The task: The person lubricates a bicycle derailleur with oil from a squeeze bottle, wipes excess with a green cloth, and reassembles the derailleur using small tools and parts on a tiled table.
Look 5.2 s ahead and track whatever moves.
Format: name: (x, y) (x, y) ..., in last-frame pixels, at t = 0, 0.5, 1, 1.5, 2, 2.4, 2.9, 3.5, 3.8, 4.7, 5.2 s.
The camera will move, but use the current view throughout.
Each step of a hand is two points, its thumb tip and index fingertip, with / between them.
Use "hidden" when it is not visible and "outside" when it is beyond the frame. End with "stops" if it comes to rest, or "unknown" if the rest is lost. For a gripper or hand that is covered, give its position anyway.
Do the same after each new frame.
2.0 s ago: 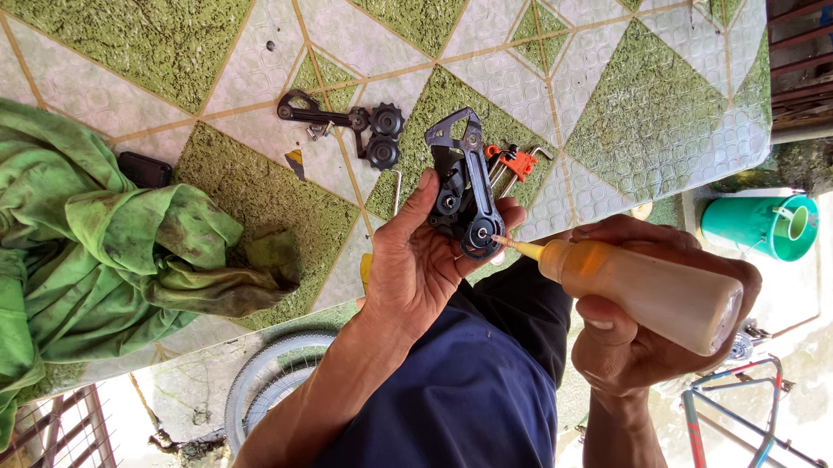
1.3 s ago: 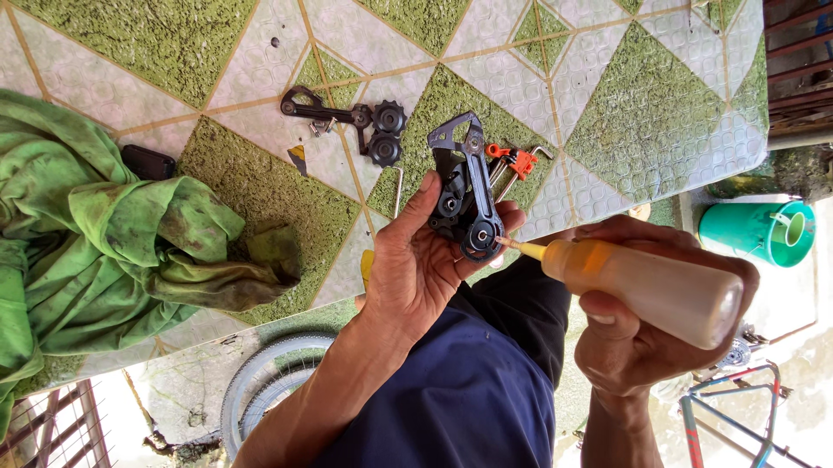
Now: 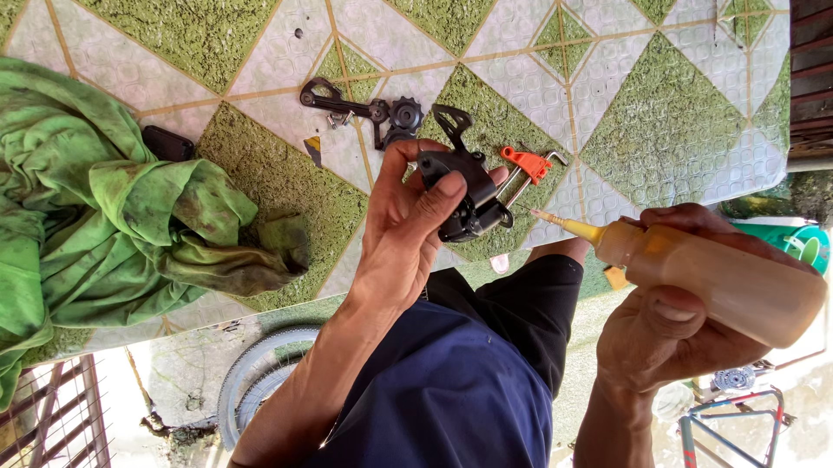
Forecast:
black bicycle derailleur body: (465, 185) (466, 201) (473, 203) (473, 201) (468, 186) (465, 183) (458, 191) (472, 193) (479, 195) (501, 191) (505, 189)
oil squeeze bottle with yellow nozzle: (709, 277) (639, 299) (639, 304) (650, 316) (625, 298) (650, 283) (653, 289) (625, 283) (630, 282) (660, 252) (671, 250)
left hand: (453, 180)/(444, 155) (440, 196)/(450, 163) (453, 198)/(462, 167) (461, 203)/(454, 163) (473, 197)/(450, 162) (472, 190)/(445, 156) (433, 162)/(443, 153) (452, 176)/(450, 152) (459, 176)/(455, 149) (500, 183)/(483, 143) (501, 186)/(475, 137)
right hand: (668, 307)/(751, 243) (601, 329)/(668, 261) (598, 332)/(668, 268) (605, 340)/(685, 284) (578, 307)/(660, 267) (601, 294)/(683, 250) (617, 322)/(674, 256) (584, 305)/(648, 252) (589, 303)/(653, 250) (622, 265)/(676, 228) (639, 262)/(690, 231)

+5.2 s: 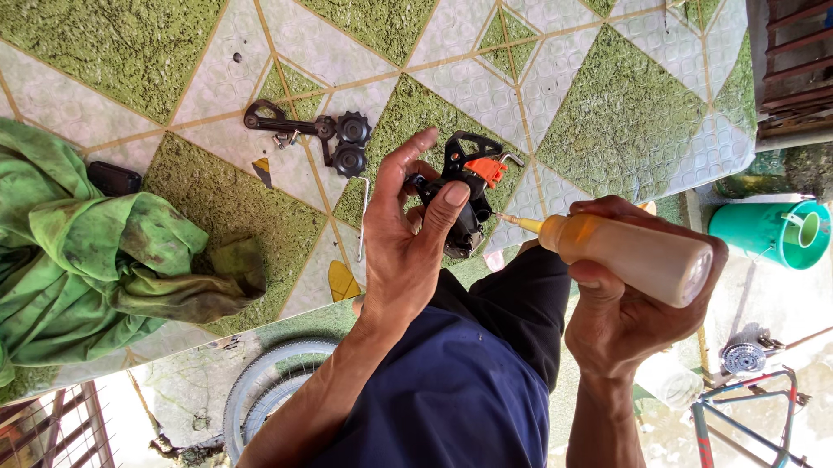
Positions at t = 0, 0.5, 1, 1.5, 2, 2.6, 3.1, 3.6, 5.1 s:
black bicycle derailleur body: (466, 198) (472, 222) (459, 222) (462, 231) (478, 233) (480, 230) (482, 219) (483, 214) (474, 200)
oil squeeze bottle with yellow nozzle: (625, 254) (660, 297) (636, 308) (607, 305) (610, 307) (629, 323) (620, 283) (613, 277) (578, 258)
left hand: (458, 196)/(434, 147) (450, 195)/(439, 173) (420, 198)/(402, 210) (428, 200)/(405, 209) (453, 213)/(430, 216) (450, 202)/(432, 211) (444, 192)/(440, 205) (445, 191)/(436, 198) (438, 202)/(453, 212)
right hand: (588, 269)/(648, 231) (631, 320)/(629, 255) (598, 319)/(651, 267) (555, 315)/(632, 271) (555, 318)/(634, 278) (548, 339)/(650, 260) (575, 313)/(643, 249) (563, 301)/(633, 242) (519, 282)/(594, 225)

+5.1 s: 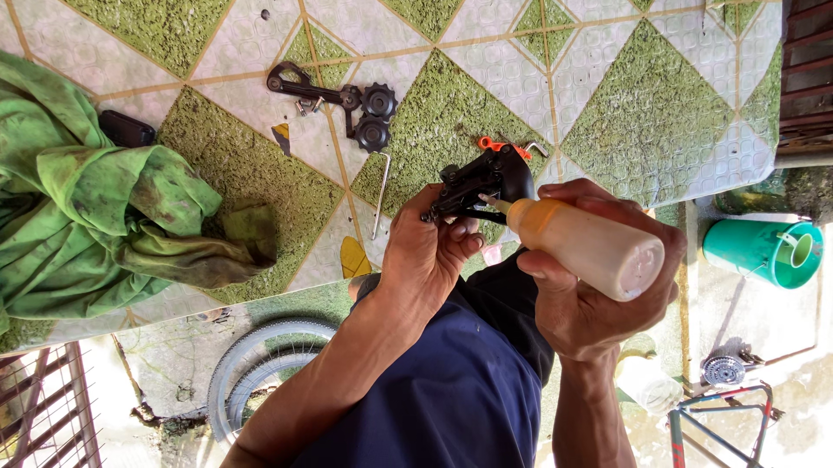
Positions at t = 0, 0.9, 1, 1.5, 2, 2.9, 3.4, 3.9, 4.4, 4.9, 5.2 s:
black bicycle derailleur body: (479, 185) (482, 182) (473, 175) (472, 171) (470, 166) (461, 151) (459, 151) (425, 145) (377, 150) (389, 166) (390, 166)
oil squeeze bottle with yellow nozzle: (586, 244) (582, 229) (620, 251) (567, 220) (553, 192) (543, 190) (530, 186) (611, 185) (529, 191) (516, 200) (508, 201)
left hand: (443, 184)/(457, 196) (445, 186)/(459, 198) (444, 186)/(453, 195) (437, 188)/(445, 195) (436, 186)/(446, 196) (448, 189)/(454, 196) (449, 188)/(453, 196) (420, 180)/(441, 191) (354, 177)/(385, 213) (375, 189)/(388, 221) (378, 191)/(388, 224)
right hand: (525, 264)/(603, 213) (524, 243)/(606, 204) (564, 257)/(635, 213) (510, 246)/(581, 192) (498, 197)/(554, 171) (489, 216)/(540, 164) (475, 203)/(528, 165) (607, 204)/(599, 157) (518, 201)/(538, 176) (487, 227)/(531, 177) (480, 232)/(524, 178)

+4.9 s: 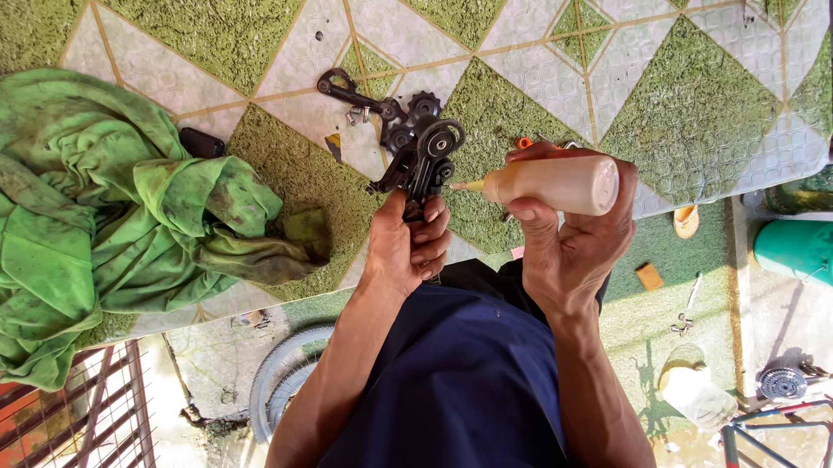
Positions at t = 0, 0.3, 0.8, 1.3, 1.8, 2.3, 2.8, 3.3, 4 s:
black bicycle derailleur body: (424, 164) (425, 164) (424, 162) (426, 156) (373, 136) (391, 142) (398, 143) (398, 136) (448, 171)
oil squeeze bottle with yellow nozzle: (549, 185) (538, 187) (529, 184) (552, 200) (548, 205) (537, 198) (525, 182) (621, 105) (610, 83)
left hand: (411, 187)/(423, 217) (413, 188)/(423, 219) (412, 188)/(423, 218) (415, 195)/(426, 216) (367, 180)/(370, 188) (377, 204)/(370, 184) (383, 205)/(361, 167) (386, 187)/(375, 185) (390, 211)/(399, 179)
right hand: (521, 209)/(563, 165) (514, 212)/(557, 165) (512, 211)/(553, 163) (538, 223)/(592, 172) (539, 229)/(597, 179) (524, 221)/(593, 172) (517, 197)/(581, 156) (648, 106)/(645, 85) (643, 61)/(607, 58)

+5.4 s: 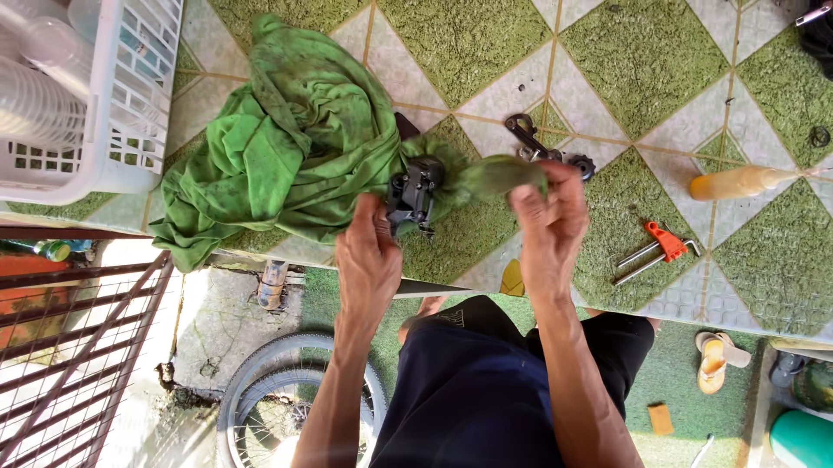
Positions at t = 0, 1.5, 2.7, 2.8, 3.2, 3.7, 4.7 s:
black bicycle derailleur body: (414, 195) (412, 193) (422, 190) (422, 189) (406, 208) (424, 180) (557, 222)
stained green cloth: (302, 149) (299, 157) (279, 150) (280, 144) (286, 148) (281, 152) (302, 149)
left hand: (378, 208)/(384, 212) (388, 200)/(397, 218) (384, 200)/(396, 213) (388, 199)/(400, 205) (388, 200)/(396, 212) (390, 199)/(394, 207) (496, 238)/(509, 210)
right hand: (519, 190)/(526, 171) (465, 220)/(489, 202) (460, 117)/(448, 117) (451, 147)/(437, 137) (418, 188)/(421, 163) (420, 211)/(427, 205) (518, 247)/(521, 209)

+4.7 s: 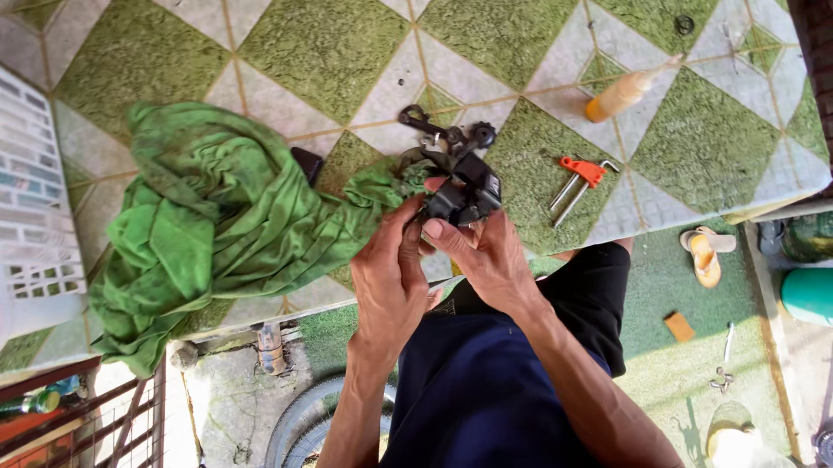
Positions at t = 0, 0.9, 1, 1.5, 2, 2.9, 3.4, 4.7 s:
black bicycle derailleur body: (462, 195) (502, 212) (506, 215) (506, 198) (510, 200) (506, 205) (486, 206) (480, 187)
left hand: (413, 227)/(417, 198) (467, 178)/(469, 215) (465, 177)/(473, 215) (468, 162)/(471, 195) (493, 161)/(478, 185) (471, 130)/(463, 148) (460, 136)/(449, 159) (453, 181)/(466, 172)
right hand: (436, 228)/(435, 194) (480, 249)/(483, 208) (490, 243)/(484, 198) (489, 214)/(487, 205) (485, 218)/(484, 203) (513, 225)/(475, 222) (488, 227)/(458, 224) (479, 216)/(525, 134)

